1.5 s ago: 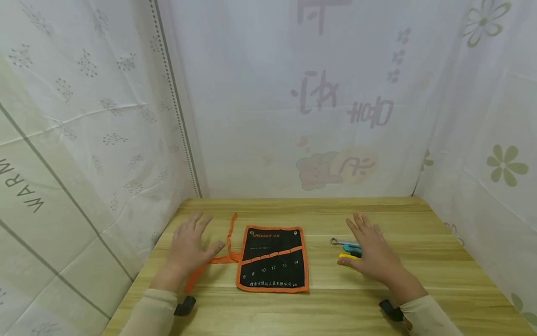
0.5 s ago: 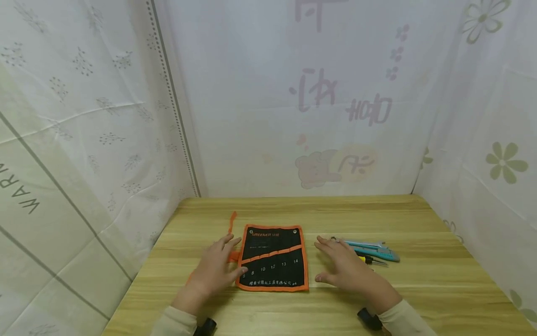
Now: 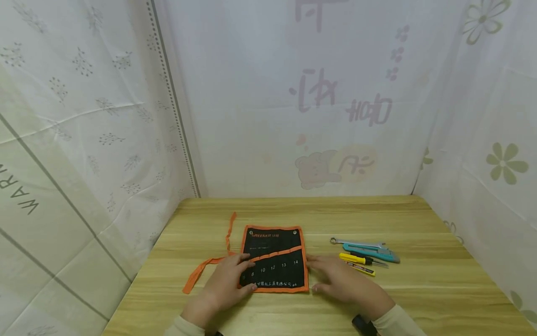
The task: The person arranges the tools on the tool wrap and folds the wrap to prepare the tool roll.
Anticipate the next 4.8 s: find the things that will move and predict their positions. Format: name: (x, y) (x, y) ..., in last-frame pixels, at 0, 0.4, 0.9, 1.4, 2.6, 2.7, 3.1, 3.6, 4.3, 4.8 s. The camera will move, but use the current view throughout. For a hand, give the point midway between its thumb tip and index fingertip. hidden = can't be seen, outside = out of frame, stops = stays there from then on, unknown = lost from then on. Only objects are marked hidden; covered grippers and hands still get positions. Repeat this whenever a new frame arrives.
black tool wrap with orange trim: (273, 259) (273, 259) (273, 259) (273, 262) (277, 269) (277, 269) (276, 266) (279, 267) (282, 270) (282, 270)
right hand: (301, 277) (302, 284) (300, 289) (297, 295) (302, 277) (303, 278) (305, 282) (307, 286) (300, 288) (299, 289)

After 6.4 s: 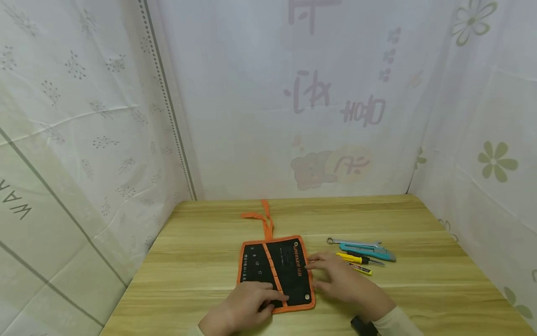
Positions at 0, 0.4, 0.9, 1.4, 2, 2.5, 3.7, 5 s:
silver combination wrench: (354, 244) (354, 244) (354, 244) (354, 244) (354, 244) (354, 244) (357, 244) (366, 247)
right hand: (301, 279) (318, 258) (330, 250) (343, 244) (356, 240) (364, 241) (371, 246) (377, 252)

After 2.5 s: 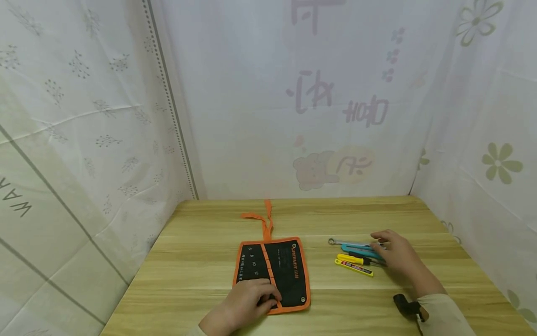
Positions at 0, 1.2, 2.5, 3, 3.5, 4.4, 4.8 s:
silver combination wrench: (356, 245) (358, 245) (367, 247) (367, 242) (368, 243) (363, 243) (353, 245)
teal utility knife: (363, 251) (363, 251) (372, 258) stops
right hand: (366, 242) (373, 247) (379, 253) (377, 247) (375, 248) (366, 246) (358, 249)

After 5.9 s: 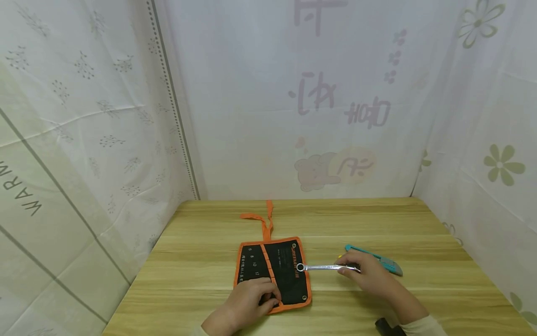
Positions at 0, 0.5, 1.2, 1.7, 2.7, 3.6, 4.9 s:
silver combination wrench: (329, 267) (321, 277) (315, 290) (312, 294) (310, 297) (308, 295) (303, 297)
right hand: (331, 272) (324, 281) (319, 290) (316, 296) (312, 298) (323, 292) (321, 297)

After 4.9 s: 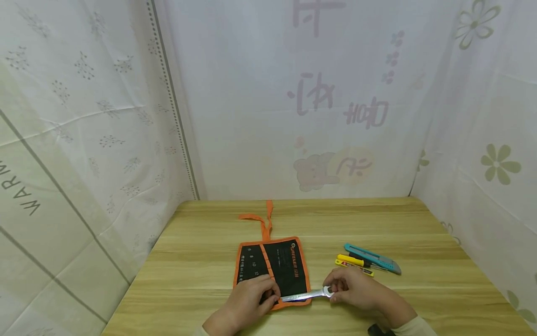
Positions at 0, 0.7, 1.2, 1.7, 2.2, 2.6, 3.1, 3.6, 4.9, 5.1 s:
silver combination wrench: (302, 296) (299, 297) (296, 298) (293, 299) (291, 300) (290, 301) stops
right hand: (320, 296) (314, 300) (308, 302) (301, 303) (295, 305) (289, 306) (290, 309) (292, 310) (297, 305) (300, 298)

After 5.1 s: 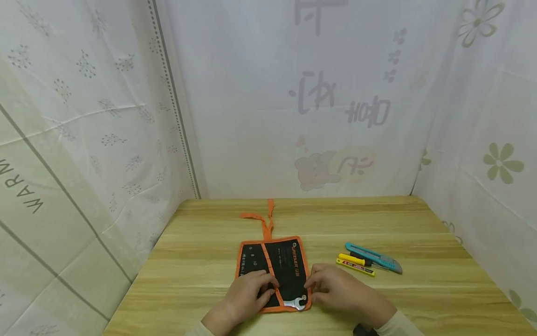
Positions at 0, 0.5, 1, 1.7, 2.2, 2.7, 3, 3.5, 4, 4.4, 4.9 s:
right hand: (301, 297) (314, 277) (327, 267) (348, 256) (357, 253) (364, 251) (368, 251) (371, 254) (373, 257) stops

